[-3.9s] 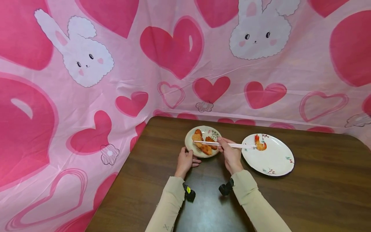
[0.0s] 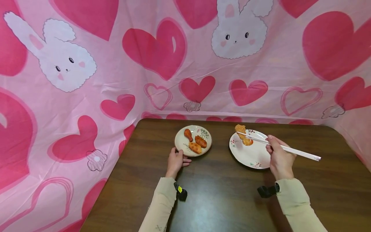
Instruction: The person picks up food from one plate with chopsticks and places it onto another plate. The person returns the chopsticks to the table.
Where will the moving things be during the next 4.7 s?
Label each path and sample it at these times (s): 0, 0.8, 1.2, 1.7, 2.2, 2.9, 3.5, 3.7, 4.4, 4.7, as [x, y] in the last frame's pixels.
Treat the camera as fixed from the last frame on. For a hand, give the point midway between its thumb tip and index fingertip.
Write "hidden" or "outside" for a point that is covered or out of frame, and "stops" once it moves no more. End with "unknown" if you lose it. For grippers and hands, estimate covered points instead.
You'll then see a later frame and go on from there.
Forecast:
pale pink chopsticks: [276, 146] [291, 150] [294, 152] [296, 154] [294, 154] [287, 153] [283, 150] stops
golden breaded chicken piece: [241, 131] [255, 134] [258, 136] [261, 139] [261, 141] [260, 140] stops
right hand: [271, 135] [287, 139] [290, 141] [292, 144] [288, 145] [280, 143] stops

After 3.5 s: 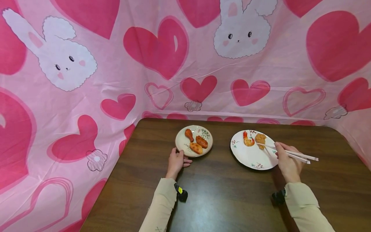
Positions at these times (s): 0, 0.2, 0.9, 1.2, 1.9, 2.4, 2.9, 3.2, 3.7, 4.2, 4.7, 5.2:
pale pink chopsticks: [285, 151] [285, 151] [284, 151] [285, 151] [290, 152] [291, 149] [272, 146] [259, 144] [230, 147] [221, 147] [215, 147] [212, 152]
right hand: [280, 143] [280, 143] [280, 143] [280, 143] [284, 142] [283, 138] [264, 136] [249, 135] [221, 140] [214, 140] [209, 142] [203, 148]

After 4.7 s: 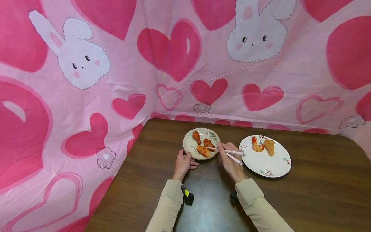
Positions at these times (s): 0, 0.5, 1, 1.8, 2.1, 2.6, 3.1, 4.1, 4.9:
pale pink chopsticks: [224, 151] [220, 155] [218, 156] [215, 156] [220, 147] [227, 143] [232, 141] [220, 141] [231, 147]
right hand: [218, 146] [212, 151] [210, 151] [207, 153] [214, 141] [224, 136] [230, 134] [214, 135] [226, 140]

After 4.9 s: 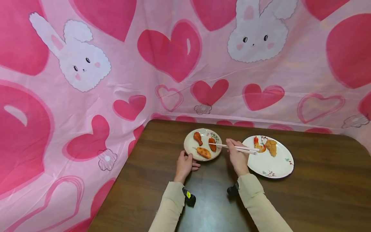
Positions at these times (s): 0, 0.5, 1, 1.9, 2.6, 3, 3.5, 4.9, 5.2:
pale pink chopsticks: [232, 148] [237, 150] [238, 152] [241, 152] [251, 149] [259, 149] [266, 151] [286, 164] [286, 165]
reddish-brown chicken wing: [212, 145] [212, 146] [212, 147] [213, 145] [221, 139] [227, 138] [234, 137] [253, 150] [254, 151]
right hand: [227, 140] [234, 142] [235, 144] [238, 144] [249, 140] [257, 140] [265, 141] [283, 152] [284, 153]

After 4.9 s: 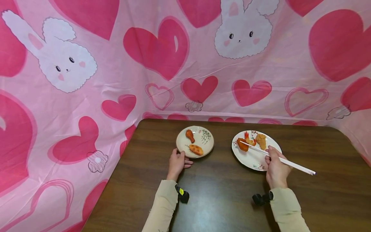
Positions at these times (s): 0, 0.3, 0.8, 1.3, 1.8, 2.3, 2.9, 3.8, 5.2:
pale pink chopsticks: [274, 157] [275, 158] [273, 158] [262, 157] [253, 160] [248, 161] [259, 156] [255, 154] [235, 156]
right hand: [272, 146] [272, 146] [268, 147] [257, 149] [247, 153] [240, 153] [254, 146] [250, 146] [227, 147]

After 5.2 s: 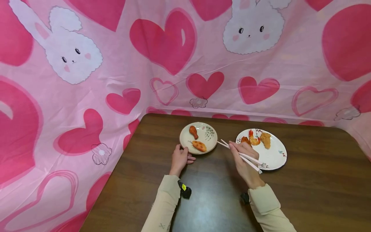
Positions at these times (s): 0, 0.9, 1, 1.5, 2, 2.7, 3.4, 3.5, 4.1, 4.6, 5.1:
pale pink chopsticks: [239, 154] [215, 157] [215, 157] [211, 157] [223, 146] [224, 144] [228, 146] [229, 146] [232, 147] [233, 149] [235, 150]
orange grilled chicken wing: [199, 146] [199, 146] [198, 146] [198, 145] [201, 143] [204, 141] [206, 141] stops
right hand: [231, 145] [205, 152] [205, 152] [201, 154] [215, 139] [217, 136] [222, 138] [223, 138] [227, 139] [229, 140] [232, 141]

